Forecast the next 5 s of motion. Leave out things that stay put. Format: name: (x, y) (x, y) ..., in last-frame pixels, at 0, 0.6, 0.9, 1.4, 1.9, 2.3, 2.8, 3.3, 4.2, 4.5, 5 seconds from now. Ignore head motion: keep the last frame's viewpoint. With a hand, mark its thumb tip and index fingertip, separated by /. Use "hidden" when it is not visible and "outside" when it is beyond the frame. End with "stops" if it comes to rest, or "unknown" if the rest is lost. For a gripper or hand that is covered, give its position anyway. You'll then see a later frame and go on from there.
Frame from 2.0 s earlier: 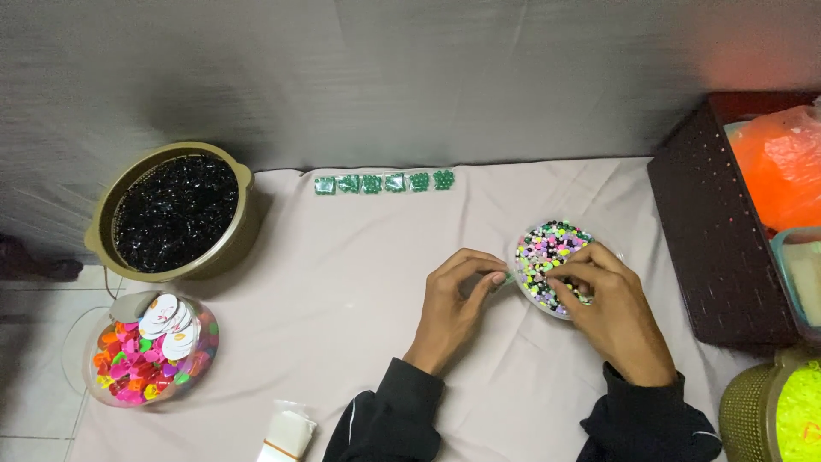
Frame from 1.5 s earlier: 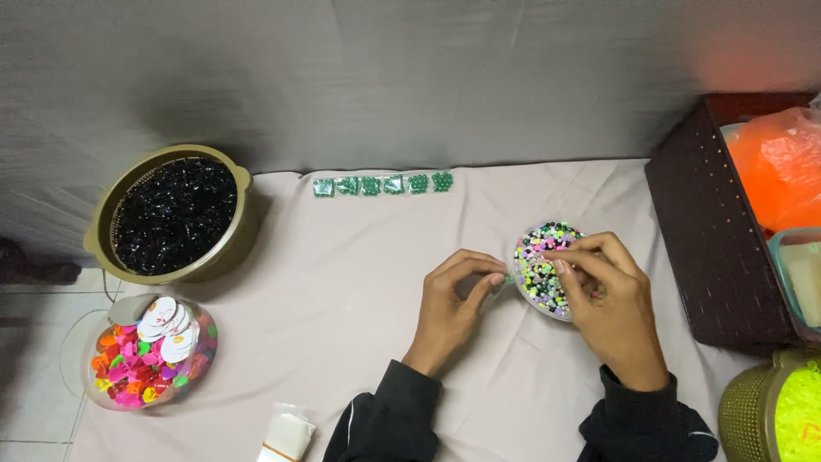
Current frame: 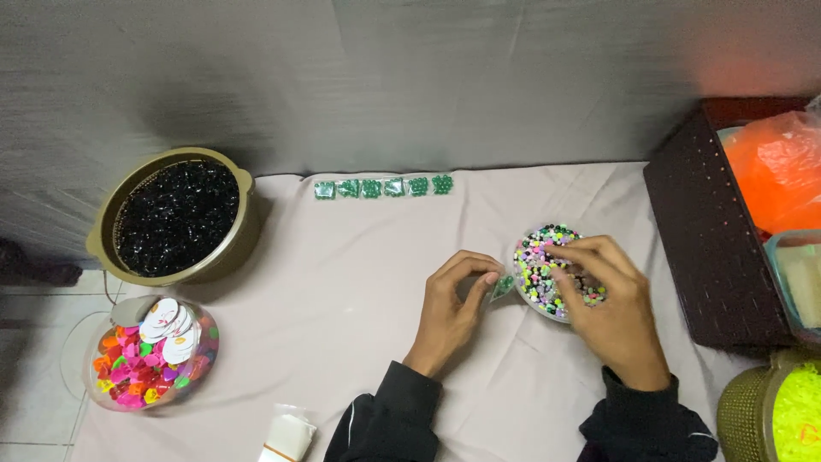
left hand: (497, 272)/(503, 271) (507, 279)/(510, 277) (504, 278)/(511, 278) (502, 276)/(501, 253) (510, 283)/(501, 255) (501, 279)/(495, 252) (498, 277)/(498, 269) (503, 285)/(505, 254) (494, 275)/(502, 272) (499, 278)/(505, 279) (495, 275)/(498, 281)
right hand: (553, 268)/(543, 246) (513, 290)/(515, 279) (514, 288)/(514, 279) (512, 280)/(513, 280) (512, 277)/(509, 281) (508, 280)/(504, 279) (526, 273)/(529, 287) (519, 272)/(520, 271) (507, 279)/(504, 269) (509, 280)/(509, 277) (513, 280)/(515, 282)

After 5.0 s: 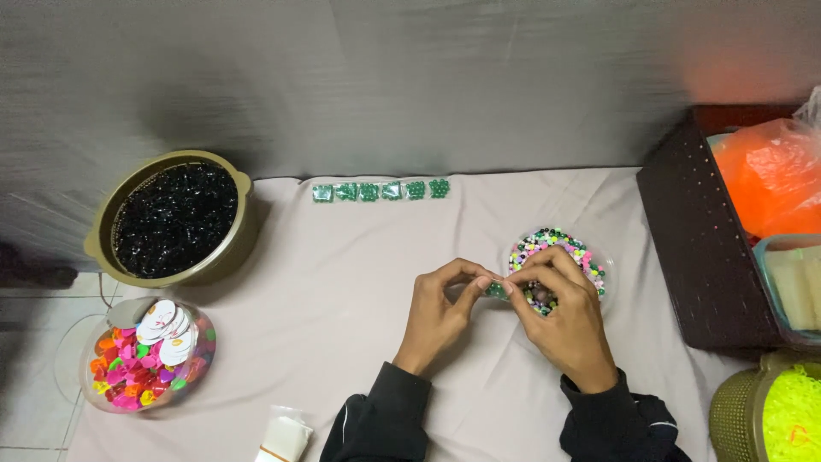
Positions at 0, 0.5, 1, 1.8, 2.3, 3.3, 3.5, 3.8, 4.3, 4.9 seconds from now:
small clear bag of green beads: (496, 289) (495, 290) (493, 268) (465, 178) (460, 183) stops
small clear plastic bag: hidden hidden hidden hidden hidden hidden hidden hidden (288, 416) (481, 313)
left hand: (490, 277)/(493, 283) (483, 272)/(488, 279) (493, 277)/(487, 253) (424, 246)/(428, 234) (450, 247)/(442, 238) (445, 262)/(436, 242) (397, 324)/(403, 303) (299, 434)/(320, 406) (279, 391)/(274, 396) (492, 294)/(467, 264)
right hand: (508, 282)/(510, 284) (510, 281)/(515, 289) (507, 282)/(516, 261) (471, 187)/(472, 172) (471, 188)/(471, 182) (595, 255)/(590, 246) (596, 255)/(583, 243) (590, 245)/(570, 237) (581, 246)/(579, 239) (552, 250)/(551, 248)

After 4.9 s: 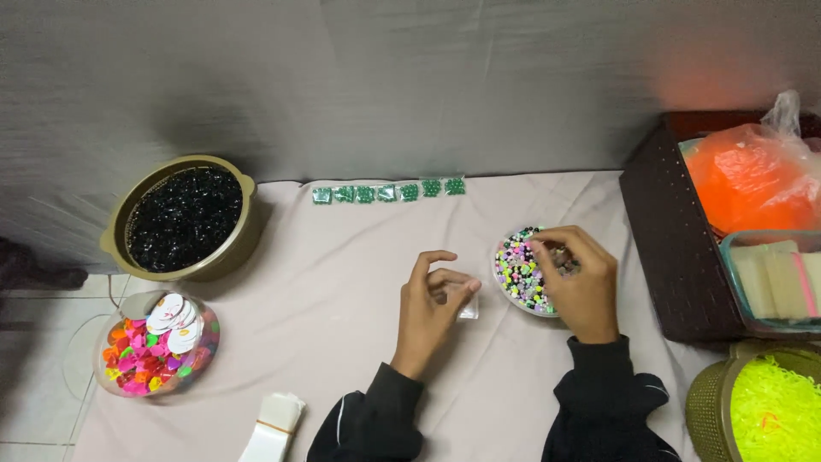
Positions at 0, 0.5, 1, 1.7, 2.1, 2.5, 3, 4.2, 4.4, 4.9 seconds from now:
small clear plastic bag: (467, 303) (462, 257) (470, 273) (475, 275) (464, 263) stops
left hand: (477, 285)/(455, 258) (455, 259)/(467, 241) (476, 272)/(469, 262) (472, 270)/(470, 257) (461, 260)/(468, 250) (470, 262)/(463, 246) (466, 261)/(464, 249) (476, 266)/(469, 251) stops
right hand: (532, 243)/(531, 241) (509, 251)/(507, 247) (493, 258)/(486, 256) (486, 265)/(476, 255) (528, 236)/(525, 230) (578, 256)/(573, 243) (516, 281)/(524, 247) (544, 258)/(545, 234) (552, 253)/(548, 230) (561, 260)/(537, 257)

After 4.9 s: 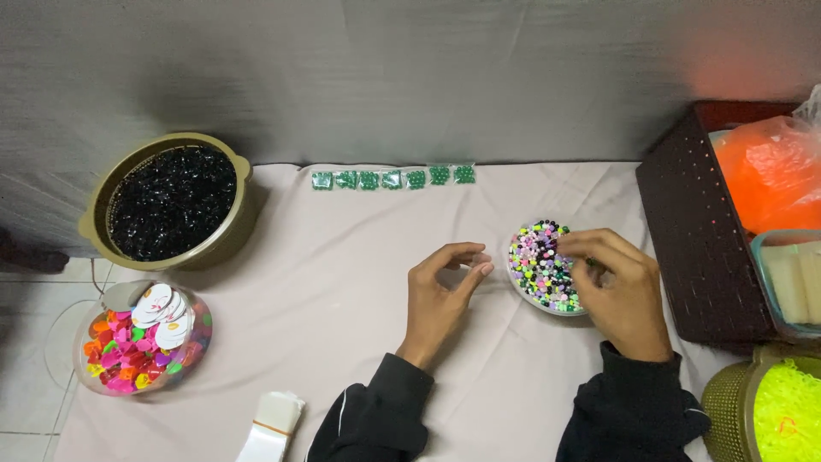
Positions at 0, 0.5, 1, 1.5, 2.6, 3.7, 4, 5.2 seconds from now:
small clear plastic bag: (477, 262) (481, 263) (488, 266) (489, 265) (491, 269) (493, 270) (492, 268) (496, 274)
left hand: (490, 265)/(484, 251) (494, 267)/(486, 252) (501, 274)/(492, 253) (499, 271)/(492, 251) (502, 276)/(495, 255) (502, 278)/(496, 256) (498, 272)/(493, 252) (502, 280)/(501, 263)
right hand: (583, 259)/(557, 256) (557, 275)/(557, 268) (519, 264)/(516, 258) (573, 257)/(563, 248) (534, 283)/(526, 271) (537, 260)/(525, 252) (544, 284)/(534, 274) (519, 273)/(515, 267)

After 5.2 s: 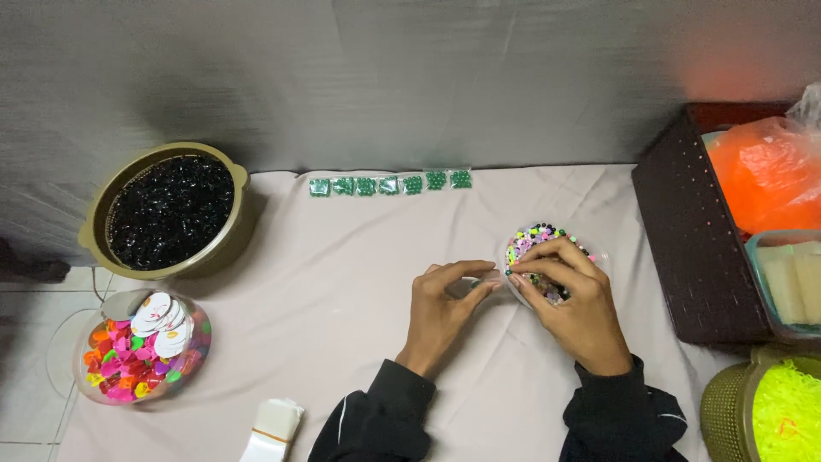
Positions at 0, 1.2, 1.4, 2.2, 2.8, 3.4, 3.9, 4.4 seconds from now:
small clear plastic bag: (491, 277) (461, 251) (465, 253) (471, 261) (479, 267) stops
green bead: (508, 272) (497, 185) (497, 185) (501, 226) (504, 257) (496, 263) (484, 255) (493, 267)
left hand: (497, 284)/(496, 266) (467, 253)/(463, 242) (469, 256)/(462, 255) (483, 264)/(470, 254) (493, 272)/(481, 258) (492, 274)/(485, 260) (469, 261)/(480, 251) (483, 265)/(478, 254)
right hand: (515, 276)/(510, 270) (553, 216)/(548, 203) (522, 196)/(518, 178) (511, 189)/(507, 188) (507, 259)/(499, 255) (515, 256)/(503, 249) (594, 262)/(573, 250) (580, 262)/(579, 251)

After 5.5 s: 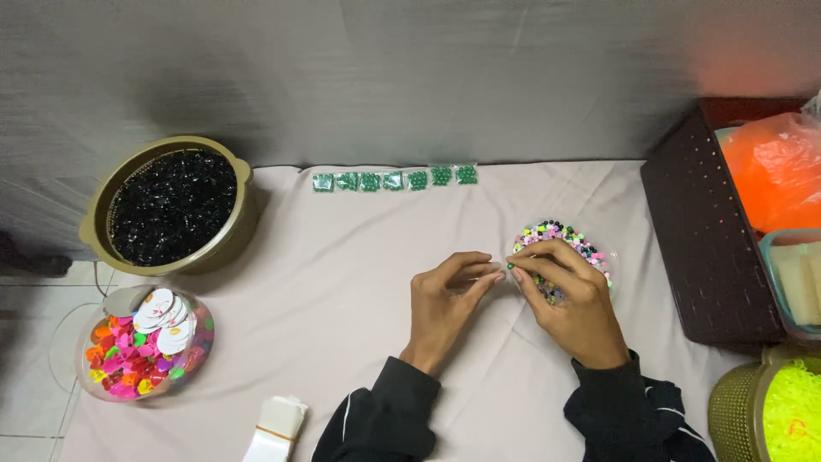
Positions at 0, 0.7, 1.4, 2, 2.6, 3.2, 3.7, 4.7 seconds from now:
small clear plastic bag: (496, 271) (498, 266) (495, 271) (481, 260) (479, 259) (480, 262) (499, 265) (485, 257)
left hand: (500, 274)/(492, 256) (500, 270)/(496, 249) (491, 262)/(498, 256) (482, 263)/(493, 243) (476, 266)/(487, 245) (483, 268)/(490, 249) (488, 271)/(500, 261) (484, 263)/(492, 245)
right hand: (516, 269)/(508, 266) (516, 267)/(508, 259) (557, 244)/(550, 232) (574, 274)/(571, 267) (565, 281)/(559, 271) (561, 278)/(561, 268) (532, 262)/(520, 255) (538, 290)/(532, 284)

